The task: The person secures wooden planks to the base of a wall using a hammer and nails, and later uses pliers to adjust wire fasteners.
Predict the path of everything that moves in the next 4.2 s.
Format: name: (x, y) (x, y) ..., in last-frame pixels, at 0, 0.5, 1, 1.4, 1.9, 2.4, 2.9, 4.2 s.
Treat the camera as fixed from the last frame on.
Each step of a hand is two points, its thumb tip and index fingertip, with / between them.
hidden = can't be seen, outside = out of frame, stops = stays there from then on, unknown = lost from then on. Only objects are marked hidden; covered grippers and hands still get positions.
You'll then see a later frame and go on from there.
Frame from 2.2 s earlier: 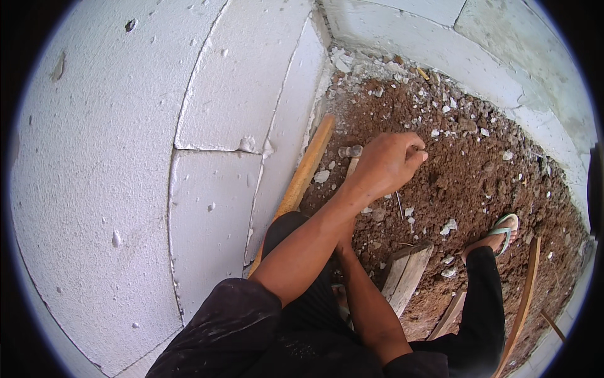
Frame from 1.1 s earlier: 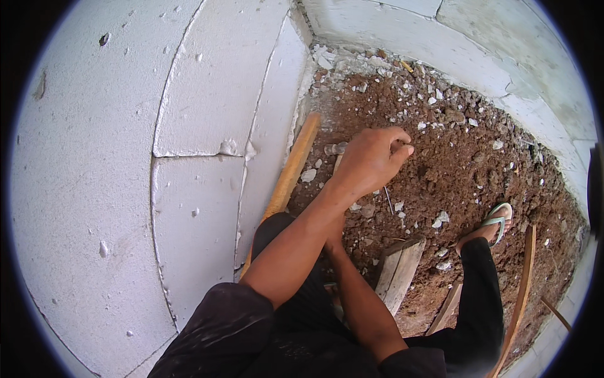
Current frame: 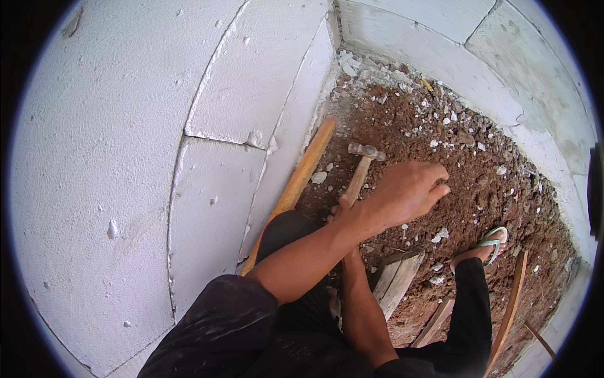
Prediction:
wooden-handled hammer: (358, 180) (362, 171) (430, 192) (458, 204) (429, 200) (452, 212) (451, 210) (408, 195)
left hand: (443, 193)/(439, 180) (456, 223)/(455, 207) (459, 227)/(461, 207) (450, 223)/(449, 205) (458, 235)/(455, 218) (450, 229)/(447, 213) (450, 234)/(447, 219) (460, 240)/(459, 224)
right hand: (341, 196)/(338, 203) (363, 181)/(358, 185) (369, 186)/(365, 190) (428, 196)/(419, 194) (392, 207)/(386, 202) (410, 199)/(400, 198) (421, 203)/(410, 201) (353, 184)/(349, 187)

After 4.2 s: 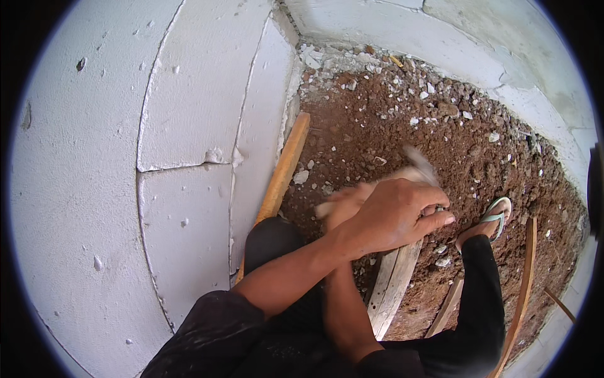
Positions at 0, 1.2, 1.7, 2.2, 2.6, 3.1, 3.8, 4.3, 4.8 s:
wooden-handled hammer: (392, 180) (360, 166) (348, 162) (333, 153) (393, 174) (351, 167) (350, 178) (366, 180) (438, 145)
steel nail: hidden (375, 193) (375, 193) (375, 193) (375, 193) (375, 193) (375, 193) (382, 202) (386, 208)
left hand: (445, 224)/(443, 205) (441, 247)/(437, 232) (440, 249)/(435, 233) (441, 244)/(437, 228) (441, 248)/(435, 234) (443, 237)/(436, 224) (439, 228)/(426, 218) (426, 210)/(416, 202) (381, 199)/(376, 199)
right hand: (332, 179)/(329, 183) (349, 174)/(343, 181) (352, 173)/(345, 179) (330, 165)/(323, 172) (381, 184)/(377, 186) (359, 192)/(373, 184) (368, 181)/(376, 161) (379, 196)/(388, 184) (433, 168)/(433, 184)

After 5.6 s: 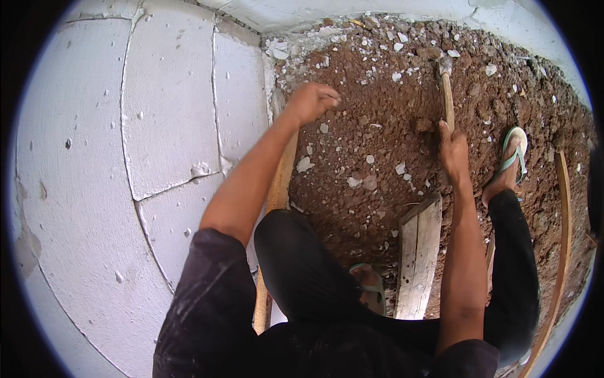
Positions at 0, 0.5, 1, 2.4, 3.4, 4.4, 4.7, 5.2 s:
wooden-handled hammer: (448, 104) (442, 122) (407, 148) (342, 144) (357, 148) (394, 142) (414, 141) (423, 147)
steel nail: (347, 128) (315, 106) (315, 108) stops
left hand: (342, 108)/(342, 104) (312, 110)/(314, 106) (309, 111)/(313, 108) (307, 114)/(310, 110) (251, 92)/(247, 81) (259, 92)/(258, 81) (259, 96)/(257, 85) (253, 97)/(251, 85)
right hand: (443, 123)/(448, 140) (432, 131)/(425, 147) (390, 157)/(389, 160) (342, 152)/(344, 153) (356, 155)/(360, 156) (378, 139)/(374, 144) (406, 141)/(400, 147) (413, 144)/(407, 151)

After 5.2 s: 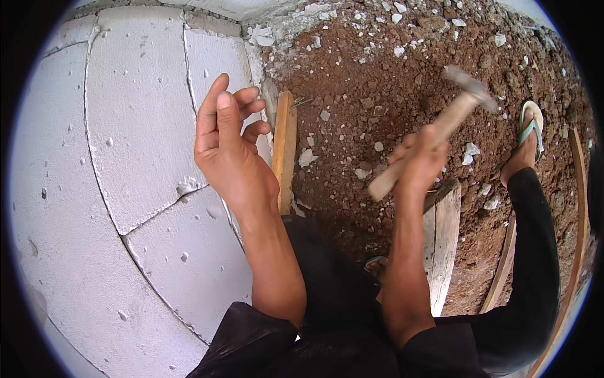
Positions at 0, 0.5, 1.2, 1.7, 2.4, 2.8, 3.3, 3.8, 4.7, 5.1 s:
wooden-handled hammer: (440, 130) (450, 131) (421, 139) (442, 144) (315, 127) (409, 124) (362, 129) (342, 131) (342, 118) (392, 110)
left hand: (228, 92)/(226, 77) (225, 92)/(226, 78) (228, 87)/(228, 73) (225, 90)/(225, 74) (212, 97)/(213, 83) (211, 96)/(215, 82) (199, 105)/(211, 91) (215, 101)/(227, 87) (338, 112)/(351, 122) (355, 98)/(353, 108)
right hand: (428, 127)/(422, 135) (438, 125)/(429, 132) (395, 131)/(393, 134) (419, 135)/(412, 138) (312, 139)/(314, 142) (405, 127)/(397, 133) (353, 134)/(352, 138) (338, 136)/(336, 142) (338, 126)/(344, 127) (398, 111)/(414, 108)

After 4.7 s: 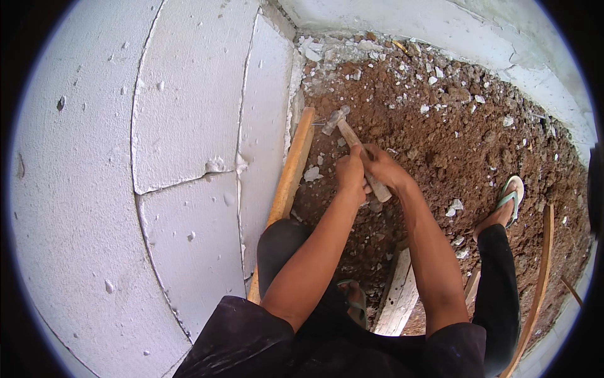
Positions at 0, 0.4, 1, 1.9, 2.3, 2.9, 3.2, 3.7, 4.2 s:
wooden-handled hammer: (357, 148) (401, 154) (411, 167) stops
left hand: (359, 143)/(366, 155) (374, 135)/(366, 142) (406, 135)/(397, 137) (443, 216)/(435, 208) (437, 202)/(432, 198) (432, 165)/(426, 166) (412, 136)/(409, 139) (404, 126)/(400, 123) (407, 131)/(404, 129)
right hand: (356, 155)/(357, 157) (413, 158)/(424, 159) outside (473, 366)/(504, 370) (424, 339)/(432, 332) (371, 318)/(383, 313) (371, 318)/(386, 312) outside outside

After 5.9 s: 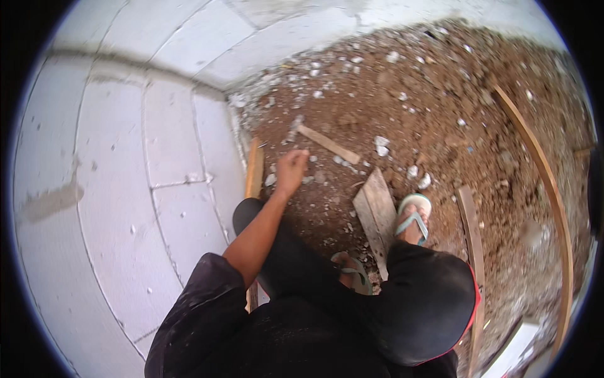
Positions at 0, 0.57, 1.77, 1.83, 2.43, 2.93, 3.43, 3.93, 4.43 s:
metal pliers: hidden (314, 134) (272, 153) (272, 153) (267, 154) (264, 150) (270, 146) (260, 153) (267, 150)
left hand: (300, 155)/(301, 160) (303, 138)/(321, 132) (266, 155)/(285, 152) (266, 153)/(286, 149) (261, 143)/(283, 143) (259, 143)/(272, 132) (263, 139)/(274, 133) (264, 145)/(267, 134) (267, 145)/(273, 141)
right hand: (456, 264)/(457, 270) (327, 155)/(350, 166) (273, 154)/(276, 157) (274, 152)/(281, 154) (280, 149)/(283, 143) (281, 141)/(275, 136) (284, 140)/(274, 134) (271, 142)/(274, 141) (274, 141)/(272, 140)

